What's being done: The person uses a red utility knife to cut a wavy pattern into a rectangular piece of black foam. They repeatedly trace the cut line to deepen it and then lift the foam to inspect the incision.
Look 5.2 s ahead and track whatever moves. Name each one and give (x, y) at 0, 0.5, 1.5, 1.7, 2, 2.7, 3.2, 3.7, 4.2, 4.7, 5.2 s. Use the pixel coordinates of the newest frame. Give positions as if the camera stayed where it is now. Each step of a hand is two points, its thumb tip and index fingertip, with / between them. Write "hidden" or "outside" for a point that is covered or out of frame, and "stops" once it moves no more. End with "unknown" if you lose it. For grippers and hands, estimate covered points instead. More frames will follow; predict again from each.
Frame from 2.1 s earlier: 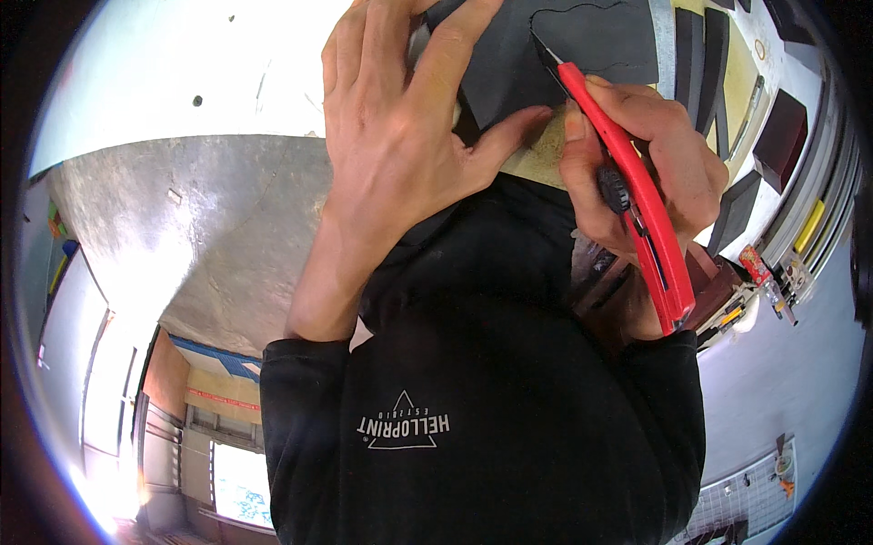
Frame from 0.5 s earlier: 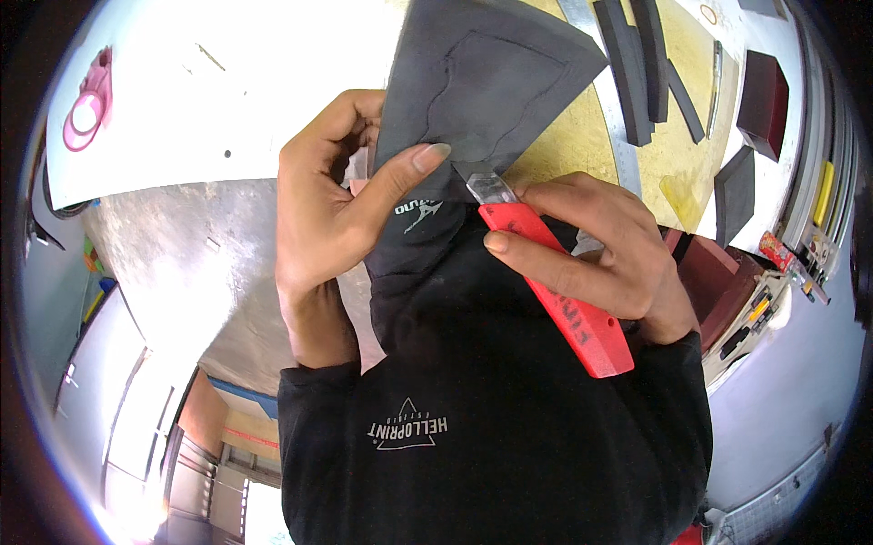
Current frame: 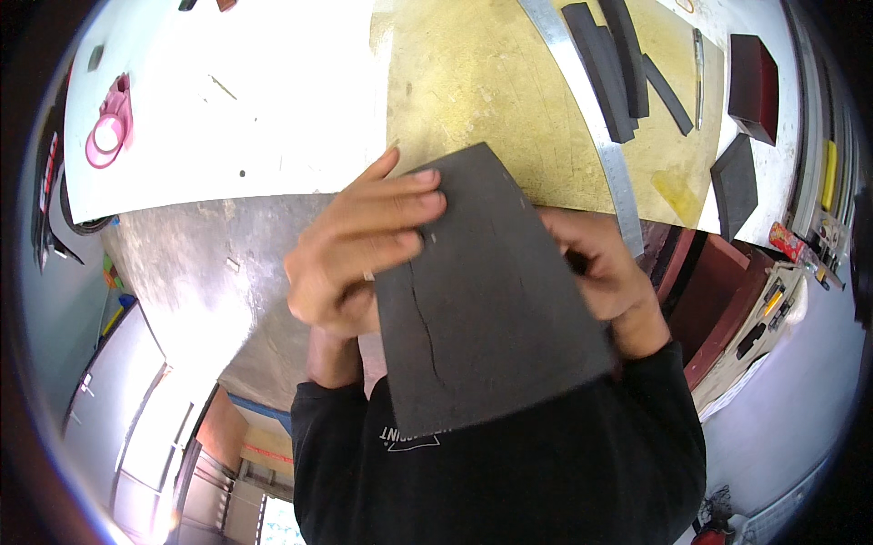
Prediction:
black rectangular foam piece: (480, 293) (488, 343) (426, 145) (420, 143) (424, 140) (464, 97) (466, 96) stops
red utility knife: hidden hidden (627, 236) (613, 214) (640, 233) (578, 202) (516, 212) (516, 209) (510, 218) (514, 221) (528, 221)
left hand: (438, 258)/(410, 232) (462, 343)/(455, 351) (368, 169)/(411, 128) (359, 171)/(340, 100) (426, 189)/(369, 105) (446, 164)/(426, 89) (434, 153)/(423, 92) (435, 152)/(424, 92) (444, 170)/(424, 91) stops
right hand: (538, 298)/(500, 234) (516, 334)/(488, 296) (622, 222)/(615, 186) (611, 213)/(610, 162) (691, 285)/(625, 172) (539, 196)/(571, 124) (487, 190)/(485, 139) (489, 185)/(485, 131) (479, 201)/(474, 142) (485, 204)/(475, 146) (505, 185)/(480, 153)

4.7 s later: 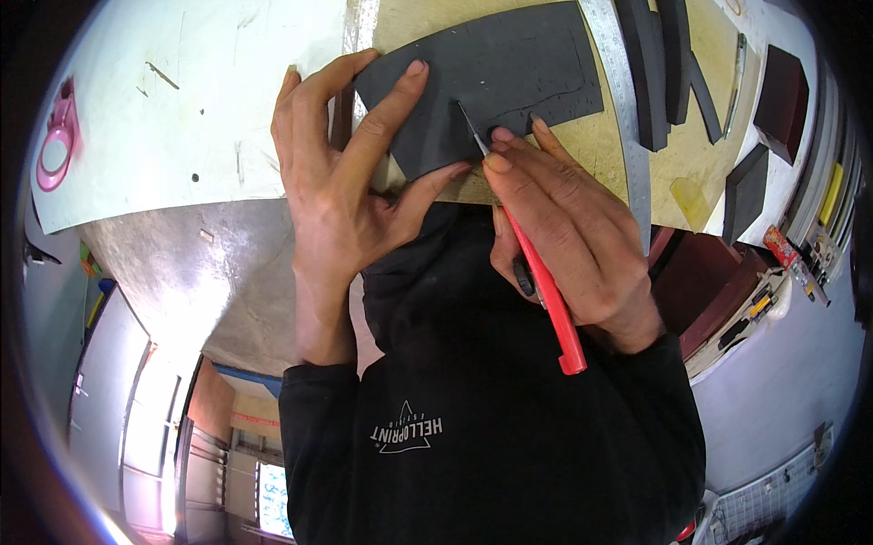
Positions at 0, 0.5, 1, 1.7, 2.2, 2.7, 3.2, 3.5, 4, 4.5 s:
black rectangular foam piece: (477, 82) (479, 85) (479, 93) (483, 103) (487, 106) (483, 114) (473, 98) (473, 100) (475, 102) (485, 94)
red utility knife: (532, 252) (549, 253) (566, 260) (579, 260) (595, 259) (666, 153) (640, 190) (637, 180) (646, 175) (705, 140)
left hand: (450, 165)/(420, 70) (446, 170)/(422, 68) (434, 174)/(423, 68) (418, 172)/(443, 73) (415, 168)/(450, 74) (408, 154)/(451, 74) (425, 123)/(437, 43) (426, 125)/(443, 43) (426, 127)/(457, 54) (487, 170)/(452, 42)
right hand: (494, 220)/(491, 154) (521, 198)/(496, 164) (536, 201)/(509, 171) (541, 216)/(516, 180) (555, 222)/(525, 180) (614, 171)/(629, 97) (592, 178)/(600, 118) (590, 153)/(565, 112) (586, 152)/(558, 113) (655, 157)/(659, 74)

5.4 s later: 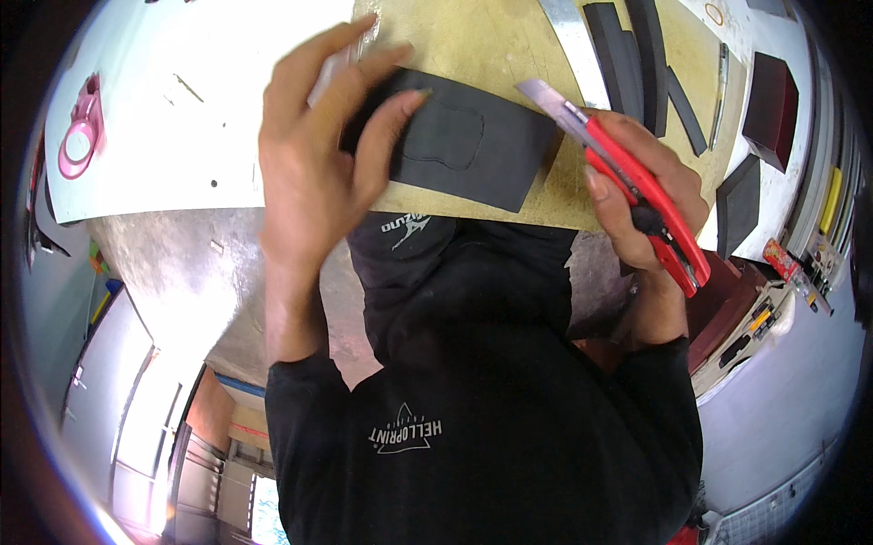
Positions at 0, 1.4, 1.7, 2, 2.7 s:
red utility knife: (634, 180) (610, 159) (605, 174) (602, 182) (594, 199)
left hand: (405, 99)/(401, 47) (424, 133)/(441, 73) (427, 131)/(441, 77) (429, 134)/(431, 74) (423, 130)/(428, 75)
right hand: (582, 173)/(593, 118) (530, 168)/(468, 128) (526, 183)/(466, 143) (522, 189)/(461, 145) (511, 189)/(466, 136)

